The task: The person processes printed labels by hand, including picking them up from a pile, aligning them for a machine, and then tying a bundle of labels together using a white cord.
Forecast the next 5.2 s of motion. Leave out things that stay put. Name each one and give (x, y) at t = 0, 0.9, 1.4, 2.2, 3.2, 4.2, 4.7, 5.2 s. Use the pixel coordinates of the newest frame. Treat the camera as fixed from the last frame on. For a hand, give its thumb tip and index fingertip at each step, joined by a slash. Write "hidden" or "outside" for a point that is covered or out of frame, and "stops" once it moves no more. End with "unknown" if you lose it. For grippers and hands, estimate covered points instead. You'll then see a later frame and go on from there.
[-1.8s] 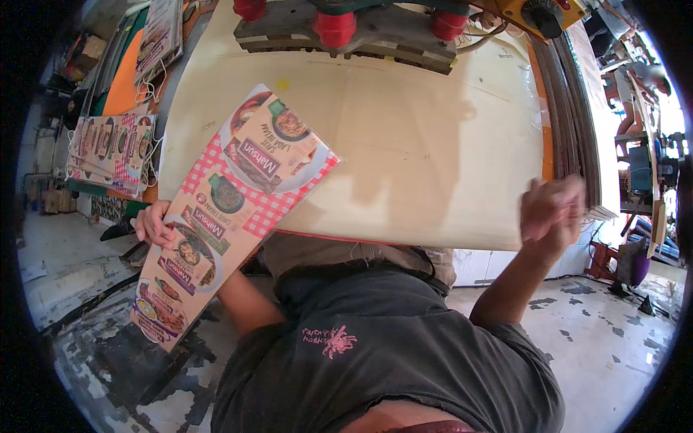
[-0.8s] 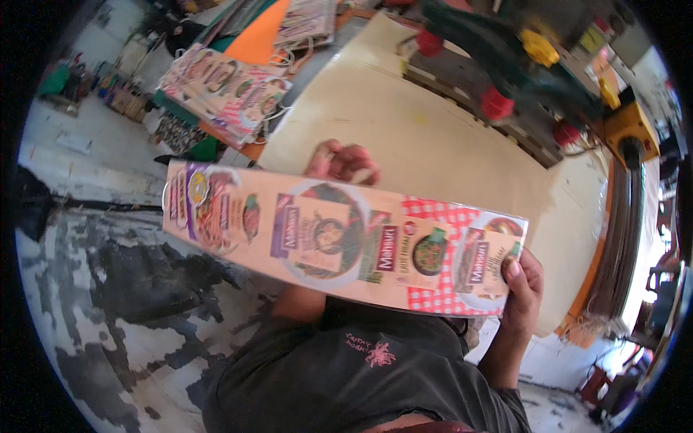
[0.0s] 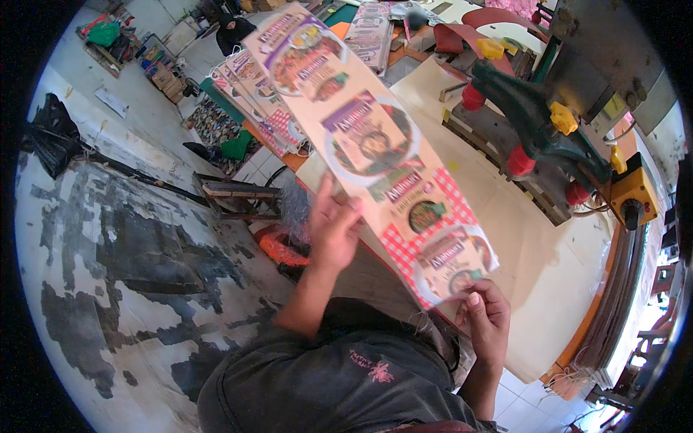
long printed Mahsuri label: (374, 149) (270, 90) (271, 87) (267, 84) (274, 81) stops
long printed Mahsuri label: (369, 35) (369, 35) (369, 35) (369, 35) (369, 35) (371, 31) (374, 31) (403, 73)
left hand: (359, 198)/(342, 155) (296, 117)/(295, 102) (296, 117)/(297, 101) (295, 108)/(297, 95) (330, 65)/(324, 74) (332, 52)/(334, 53) (333, 44)/(340, 46) (317, 140)/(331, 132)
right hand: (472, 294)/(466, 283) (466, 294)/(459, 284) (468, 294)/(460, 284) (468, 294)/(460, 285) (464, 296)/(455, 285) (466, 294)/(458, 284) (466, 295)/(457, 283) (466, 296)/(453, 284)

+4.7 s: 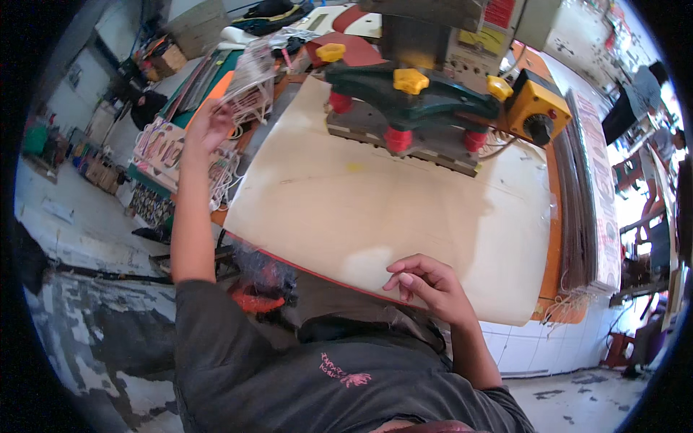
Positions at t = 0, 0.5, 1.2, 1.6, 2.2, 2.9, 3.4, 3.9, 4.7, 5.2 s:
long printed Mahsuri label: (249, 74) (274, 105) (287, 129) (274, 116) (275, 128) (278, 213) (267, 223) (219, 287) (244, 285) (297, 324)
left hand: (219, 100)/(225, 99) (225, 193)/(236, 182) (300, 257)/(301, 212) (348, 269)/(341, 230) (365, 283)/(354, 240) (274, 267)/(272, 229) (287, 262)/(271, 225) (260, 275)/(249, 237) (278, 241)/(280, 231) (327, 273)/(328, 250)
right hand: (405, 277)/(393, 269) (404, 277)/(389, 271) (403, 276)/(385, 269) (414, 280)/(397, 255) (421, 261)/(409, 252) (452, 258)/(435, 265) (448, 258)/(433, 270) (437, 263)/(420, 280) (429, 264)/(436, 238) (408, 272)/(407, 238)

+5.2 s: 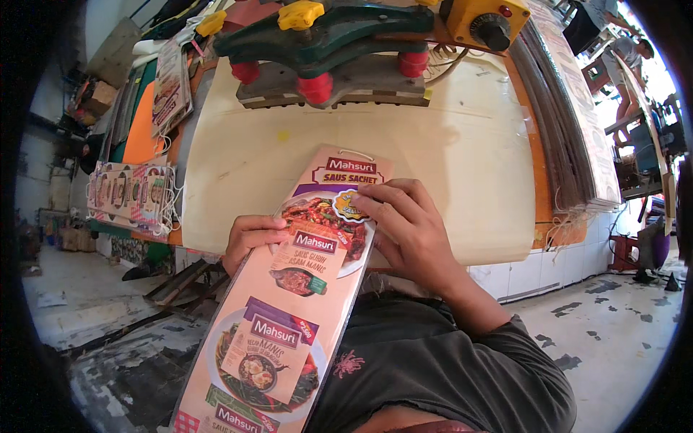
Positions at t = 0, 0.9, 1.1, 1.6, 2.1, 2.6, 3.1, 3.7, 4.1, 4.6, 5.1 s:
long printed Mahsuri label: (273, 330) (307, 288) (307, 288) (306, 285) (306, 285) (305, 284) (307, 283) (316, 285) stops
left hand: (291, 260)/(282, 236) (299, 226)/(301, 204) (296, 222)/(299, 201) (296, 220)/(299, 198) (298, 225)/(298, 198) (295, 221)/(297, 197) (298, 222)/(298, 198) stops
right hand: (378, 234)/(363, 199) (369, 189)/(356, 156) (375, 186)/(355, 153) stops

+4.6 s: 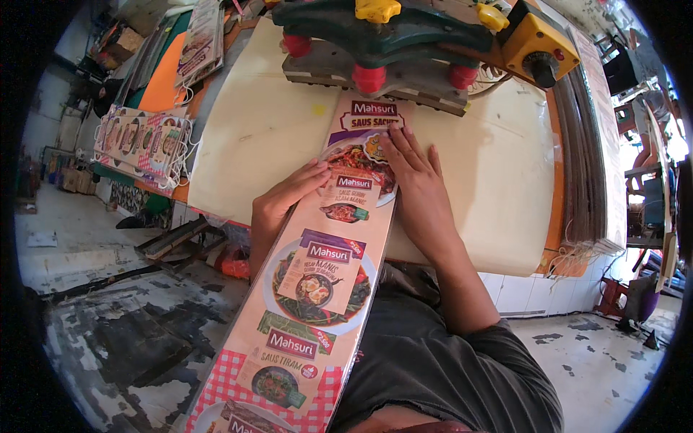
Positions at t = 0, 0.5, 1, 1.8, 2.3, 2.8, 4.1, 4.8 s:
long printed Mahsuri label: (324, 265) (321, 265) (323, 265) (321, 266) (322, 265) (322, 266) (286, 261) (158, 268)
right hand: (402, 175)/(389, 135) (399, 174)/(389, 136) (398, 175)/(389, 135) (397, 175)/(390, 135) (397, 176)/(390, 135) (397, 176)/(390, 135) (393, 185)/(383, 146) (390, 182)/(394, 173)

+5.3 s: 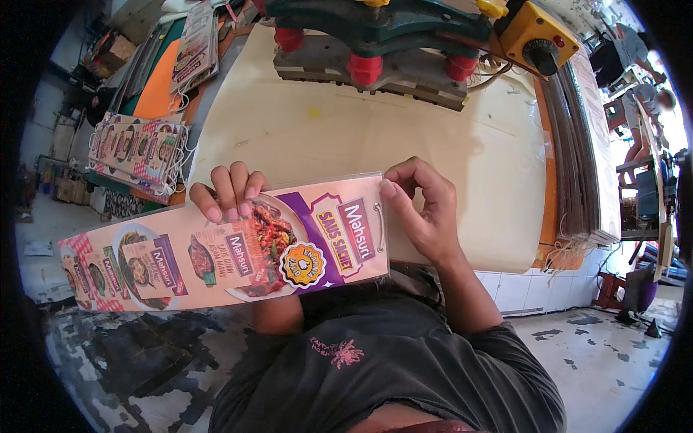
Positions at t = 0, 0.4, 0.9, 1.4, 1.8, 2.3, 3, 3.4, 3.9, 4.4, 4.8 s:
long printed Mahsuri label: (170, 265) (174, 268) (206, 288) (237, 324) (223, 318) (233, 314) (245, 325) (249, 328) (261, 333) (252, 333) (223, 296)
thin clear plastic strip: hidden hidden hidden hidden hidden hidden hidden hidden hidden (425, 183) (433, 216)
left hand: (201, 215)/(216, 221) (207, 225)/(221, 226) (183, 225)/(238, 258) (195, 249)/(263, 292) (169, 270)/(232, 305) (185, 247)/(248, 297) (201, 275)/(271, 308) (207, 286)/(278, 312) (236, 320)/(299, 330) (229, 321)/(287, 330) (167, 215)/(206, 268)
right hand: (386, 186)/(388, 183) (389, 184)/(388, 184) (394, 180)/(397, 179) (406, 176)/(413, 176) (435, 159)/(417, 166) (405, 180)/(405, 170) (415, 179)/(413, 168) (420, 178)/(414, 171) (425, 179)/(430, 174) (449, 162)/(444, 166) (485, 181)/(471, 188)

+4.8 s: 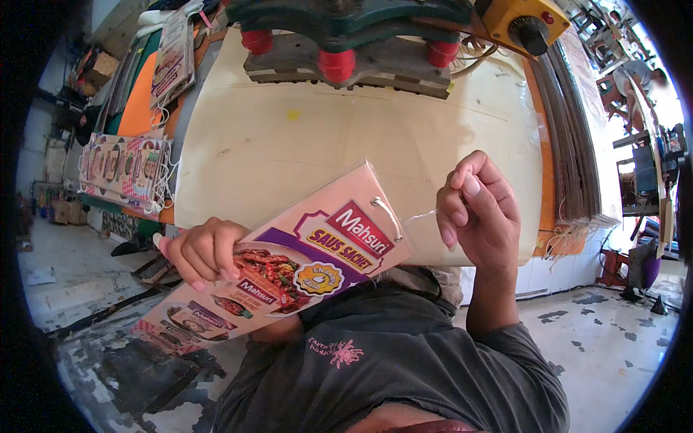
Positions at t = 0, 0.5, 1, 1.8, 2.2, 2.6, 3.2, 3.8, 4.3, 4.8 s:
long printed Mahsuri label: (217, 312) (192, 310) (201, 308) (203, 309) (212, 284) (229, 170) (146, 216) (310, 248) (257, 253) (245, 256)
left hand: (154, 237)/(197, 286) (148, 254)/(161, 266) (166, 239)/(181, 258) (171, 245)/(182, 254) (225, 177)/(238, 230) (170, 221)/(184, 179) (139, 241)/(140, 220) (274, 224)/(268, 211) (334, 316)/(349, 288) (251, 233)/(247, 212)
right hand: (476, 174)/(461, 182) (533, 204)/(511, 197) (416, 251)/(400, 198) (410, 248)/(396, 210) (406, 258)/(386, 253) (456, 212)/(438, 190) (414, 236)/(398, 225) (417, 213)/(399, 207) (425, 185)/(406, 182) (419, 162)/(423, 142)

